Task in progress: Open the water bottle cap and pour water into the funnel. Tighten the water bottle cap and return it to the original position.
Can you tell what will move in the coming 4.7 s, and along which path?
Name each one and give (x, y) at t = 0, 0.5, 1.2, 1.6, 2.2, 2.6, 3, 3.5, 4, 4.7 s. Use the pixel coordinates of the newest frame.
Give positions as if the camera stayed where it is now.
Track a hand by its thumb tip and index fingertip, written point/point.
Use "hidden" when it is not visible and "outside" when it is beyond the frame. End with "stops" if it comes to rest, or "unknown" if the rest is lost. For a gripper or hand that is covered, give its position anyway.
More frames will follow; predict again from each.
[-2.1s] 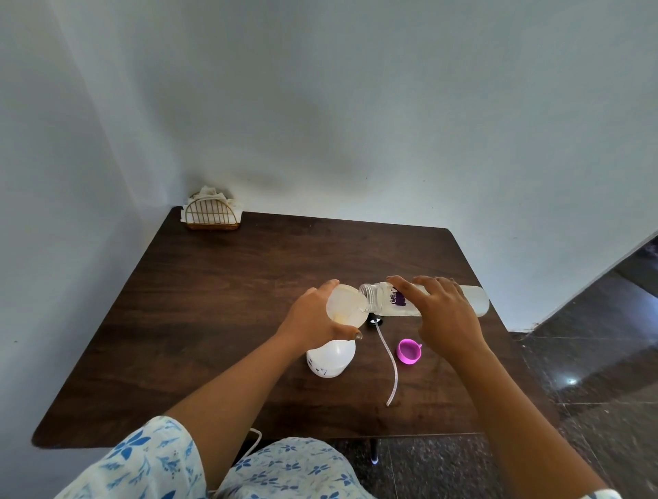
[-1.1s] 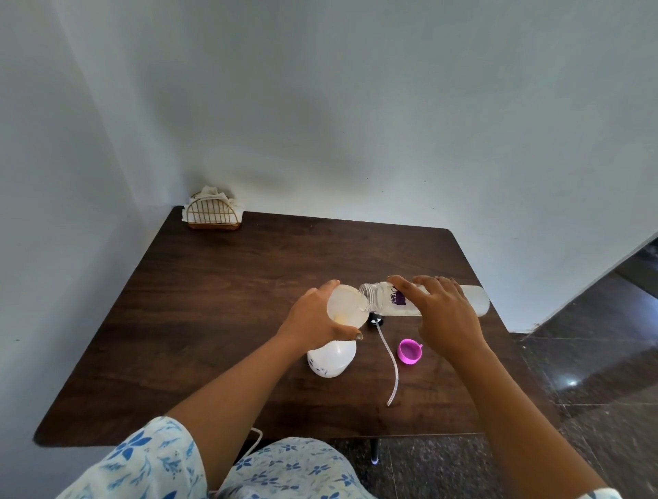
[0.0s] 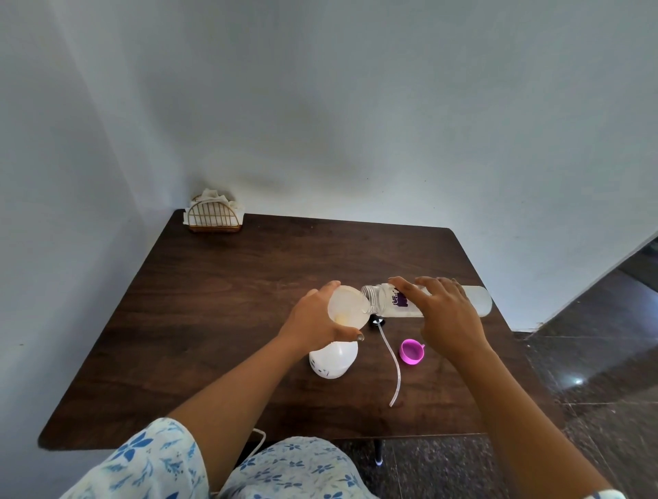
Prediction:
clear water bottle: (417, 301) (419, 302) (418, 301) (418, 301) (418, 301) (417, 302) (406, 312) (398, 326) (402, 318) (413, 281)
left hand: (363, 333)/(338, 277) (362, 333)/(338, 276) (365, 331)/(339, 275) (365, 330)/(338, 275) (365, 331)/(340, 275) (365, 330)/(340, 275) (365, 332)/(340, 276) (366, 334)/(340, 279) (399, 319)/(362, 259) (430, 291)/(415, 251)
right hand: (421, 324)/(394, 276) (422, 327)/(395, 278) (415, 323)/(393, 275) (415, 322)/(392, 273) (416, 322)/(393, 274) (413, 321)/(392, 273) (415, 330)/(396, 277) (384, 346)/(400, 290) (384, 337)/(410, 287) (413, 332)/(426, 287)

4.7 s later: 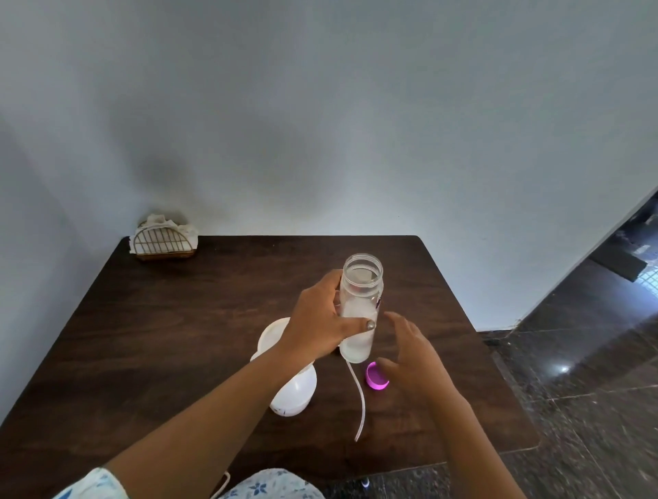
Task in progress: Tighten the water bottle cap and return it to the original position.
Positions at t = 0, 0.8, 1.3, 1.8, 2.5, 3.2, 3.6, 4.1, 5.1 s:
clear water bottle: (359, 310) (354, 304) (355, 256) (226, 272) (141, 326) (178, 325) (186, 315) (183, 306) (154, 295)
purple bottle cap: (377, 376) (374, 337) (397, 159) (208, 152) (120, 215) (174, 226) (180, 218) (172, 213) (134, 204)
left hand: (376, 321)/(360, 276) (368, 316)/(355, 273) (378, 267)/(368, 203) (270, 260)/(254, 174) (207, 291)/(169, 224) (230, 300)/(202, 237) (236, 288)/(206, 224) (229, 285)/(198, 221) (203, 280)/(178, 212)
right hand: (369, 361)/(382, 309) (374, 337)/(369, 323) (384, 184)/(403, 149) (241, 178)/(232, 145) (105, 256)/(146, 154) (140, 261)/(184, 168) (162, 245)/(197, 160) (153, 248)/(196, 160) (123, 234)/(156, 155)

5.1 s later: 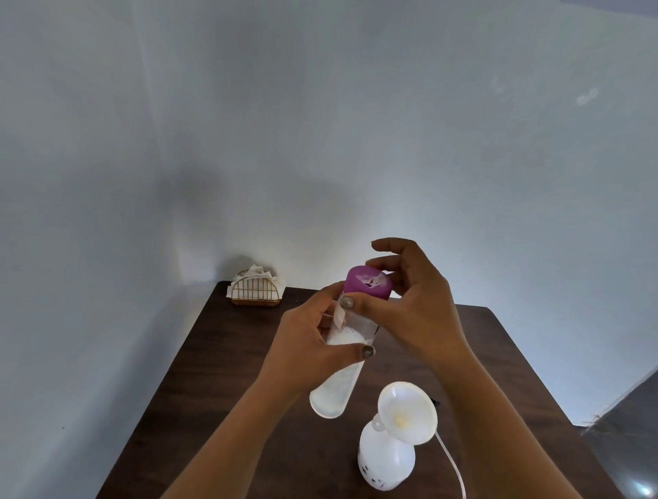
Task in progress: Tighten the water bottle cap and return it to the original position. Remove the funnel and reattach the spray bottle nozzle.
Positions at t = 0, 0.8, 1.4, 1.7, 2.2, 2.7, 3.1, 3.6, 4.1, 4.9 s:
clear water bottle: (344, 353) (328, 348) (314, 284) (307, 281) (306, 276) stops
purple bottle cap: (367, 282) (336, 277) (316, 254) (312, 254) (306, 251) (309, 249) (315, 239) stops
left hand: (373, 343)/(354, 282) (349, 336)/(331, 294) (320, 285)/(311, 264) (314, 280)/(306, 262) (318, 276)/(300, 252) (315, 269)/(304, 257) (319, 274)/(300, 249) (335, 286)/(309, 247) (398, 428)/(369, 357) (405, 466)/(369, 402)
right hand: (340, 301)/(371, 242) (296, 292)/(319, 262) (311, 262)/(307, 247) (308, 259)/(305, 247) (317, 256)/(299, 240) (322, 255)/(306, 251) (323, 259)/(298, 245) (334, 285)/(333, 241) (393, 407)/(404, 344) (413, 446)/(376, 379)

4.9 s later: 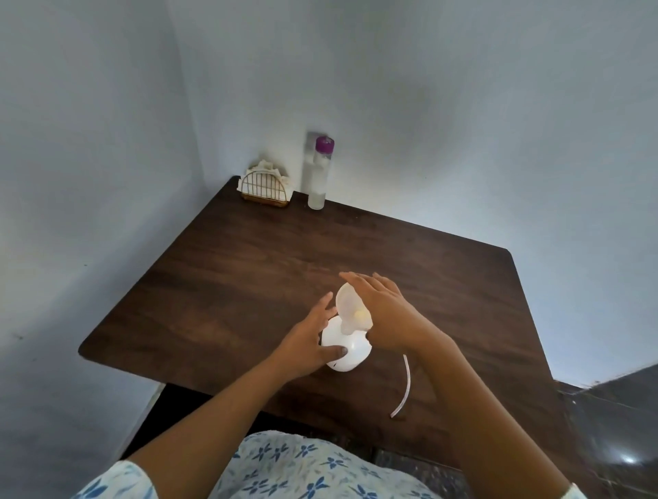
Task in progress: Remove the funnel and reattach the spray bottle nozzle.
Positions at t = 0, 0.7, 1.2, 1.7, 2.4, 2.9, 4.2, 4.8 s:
white plastic funnel: (353, 309) (366, 305) (383, 299) (388, 306) (386, 308) (373, 269) (338, 205) (340, 206)
left hand: (351, 347)/(335, 292) (359, 336)/(354, 300) (356, 329)/(357, 314) (356, 331)/(358, 315) (355, 332)/(358, 315) (333, 315)/(334, 289) (325, 249)/(329, 235) (322, 255)/(322, 241)
right hand: (361, 333)/(341, 270) (353, 330)/(381, 277) (366, 306)/(396, 277) (389, 304)/(393, 295) (385, 306)/(393, 297) (354, 274)/(388, 248) (334, 217)/(342, 189) (334, 222)/(352, 191)

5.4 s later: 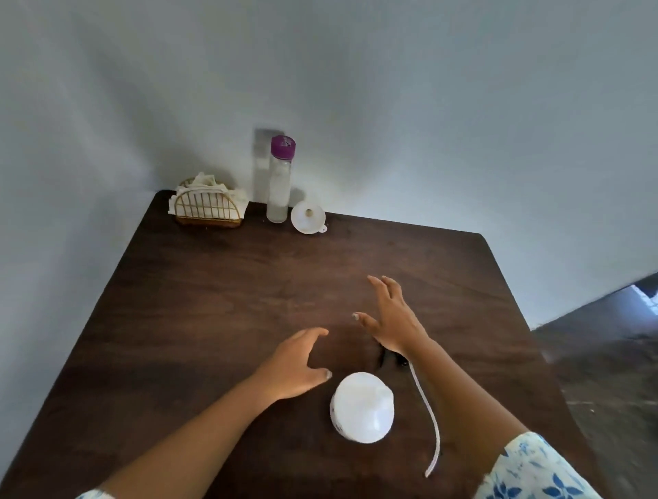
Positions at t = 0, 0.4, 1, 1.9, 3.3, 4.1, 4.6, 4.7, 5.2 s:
black spray nozzle with tube: (396, 357) (396, 357) (394, 343) (456, 261) (428, 261) (371, 358) (374, 370) (372, 375) (363, 379)
left hand: (332, 369)/(330, 325) (376, 449)/(372, 380) (386, 414)/(371, 384) (384, 415)/(371, 386) (383, 410)/(367, 379) (381, 411)/(367, 387) (390, 413)/(369, 392) (384, 411)/(366, 386) (379, 412)/(369, 390)
right hand: (354, 313)/(370, 276) (406, 396)/(418, 365) (398, 382)/(398, 348) (473, 303)/(469, 292) (445, 320)/(445, 304) (387, 395)/(401, 394) (380, 411)/(413, 389) (377, 417)/(414, 388) (369, 415)/(382, 392)

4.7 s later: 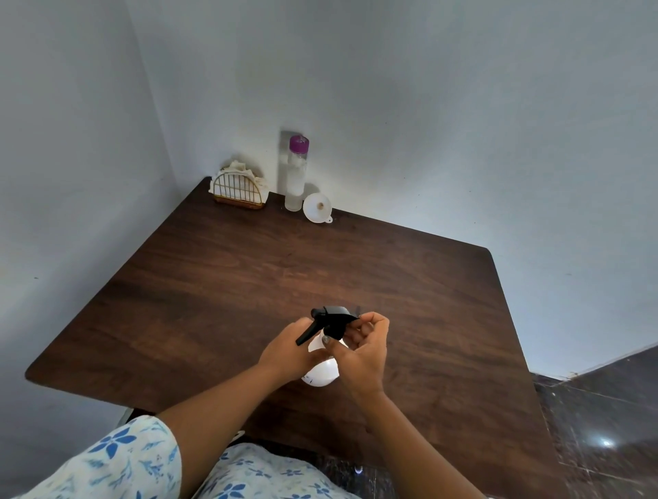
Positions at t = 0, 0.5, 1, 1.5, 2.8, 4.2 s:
right hand: (322, 341)/(354, 320) (317, 342)/(331, 325) (312, 333)/(335, 326) (323, 338)/(329, 325) (315, 342)/(328, 320) (322, 333)/(329, 316)

